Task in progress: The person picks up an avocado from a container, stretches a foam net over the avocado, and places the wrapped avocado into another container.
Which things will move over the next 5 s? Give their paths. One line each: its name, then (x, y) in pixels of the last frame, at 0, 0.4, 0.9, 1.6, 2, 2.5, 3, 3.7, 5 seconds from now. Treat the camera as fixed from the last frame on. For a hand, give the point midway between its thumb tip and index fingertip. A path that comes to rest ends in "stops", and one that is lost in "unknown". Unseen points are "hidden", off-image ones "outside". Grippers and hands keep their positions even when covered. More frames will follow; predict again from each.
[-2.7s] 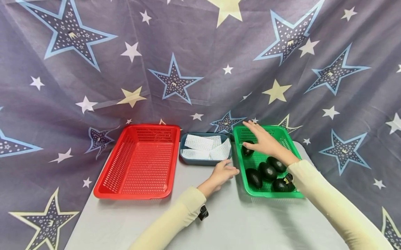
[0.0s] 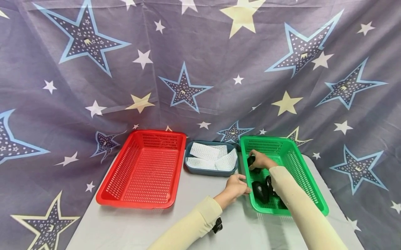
dark avocado: (253, 162) (254, 162) (259, 151) (262, 150) (259, 156) (250, 160) (240, 166) (228, 172) (222, 168)
left hand: (244, 184) (244, 184) (243, 183) (244, 183) (244, 183) (237, 178) (222, 161) (220, 163) (212, 162)
right hand: (244, 161) (245, 161) (249, 149) (253, 148) (250, 153) (240, 157) (231, 162) (220, 168) (222, 165)

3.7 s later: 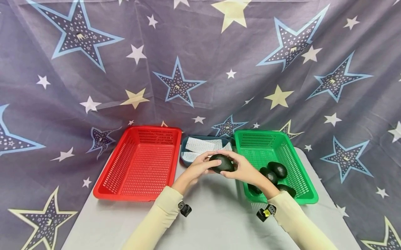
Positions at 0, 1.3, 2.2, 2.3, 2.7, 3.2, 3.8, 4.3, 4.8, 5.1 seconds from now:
dark avocado: (221, 164) (216, 160) (211, 175) (210, 175) (208, 178) stops
left hand: (214, 157) (207, 155) (201, 170) (200, 172) (199, 175) stops
right hand: (214, 161) (216, 158) (210, 173) (210, 174) stops

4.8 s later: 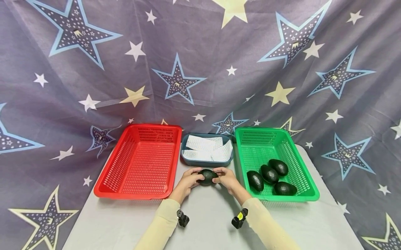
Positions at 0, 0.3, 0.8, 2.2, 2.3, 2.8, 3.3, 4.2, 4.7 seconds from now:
right hand: (208, 175) (208, 173) (210, 156) (219, 148) (219, 148) (219, 148) (220, 148) (213, 147) (215, 140)

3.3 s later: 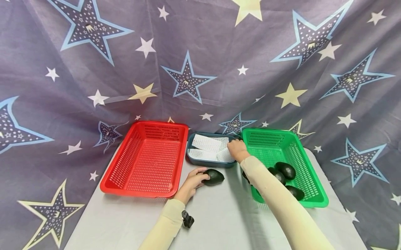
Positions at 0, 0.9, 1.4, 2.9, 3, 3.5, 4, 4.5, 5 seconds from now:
white foam net sleeve: (224, 153) (225, 154) (227, 151) (231, 153) (231, 154) (228, 157) (223, 160) (218, 165) (218, 165)
left hand: (204, 173) (204, 173) (204, 173) (204, 173) (204, 173) (204, 171) (206, 156) stops
right hand: (226, 149) (220, 147) (222, 140) (229, 145) (229, 145) (228, 148) (225, 152) (222, 161) (222, 163)

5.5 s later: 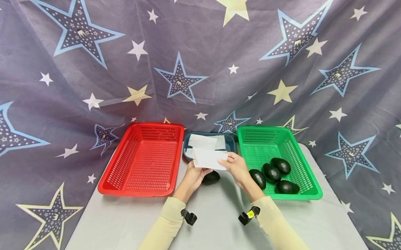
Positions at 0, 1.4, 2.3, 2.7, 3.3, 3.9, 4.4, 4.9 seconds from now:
white foam net sleeve: (211, 159) (215, 165) (214, 162) (213, 162) (215, 166) (216, 169) (217, 171) (216, 173)
left hand: (203, 157) (208, 162) (206, 159) (204, 158) (202, 157) (205, 163) (205, 165) (203, 167)
right hand: (214, 158) (211, 161) (213, 158) (215, 159) (218, 166) (219, 171) (221, 173) (219, 175)

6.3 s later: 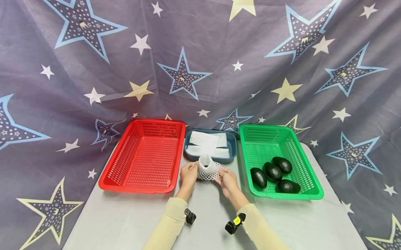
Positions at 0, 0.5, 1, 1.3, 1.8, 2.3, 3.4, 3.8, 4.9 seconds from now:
left hand: (194, 163) (198, 166) (196, 167) (196, 167) (197, 167) (196, 168) (196, 172) stops

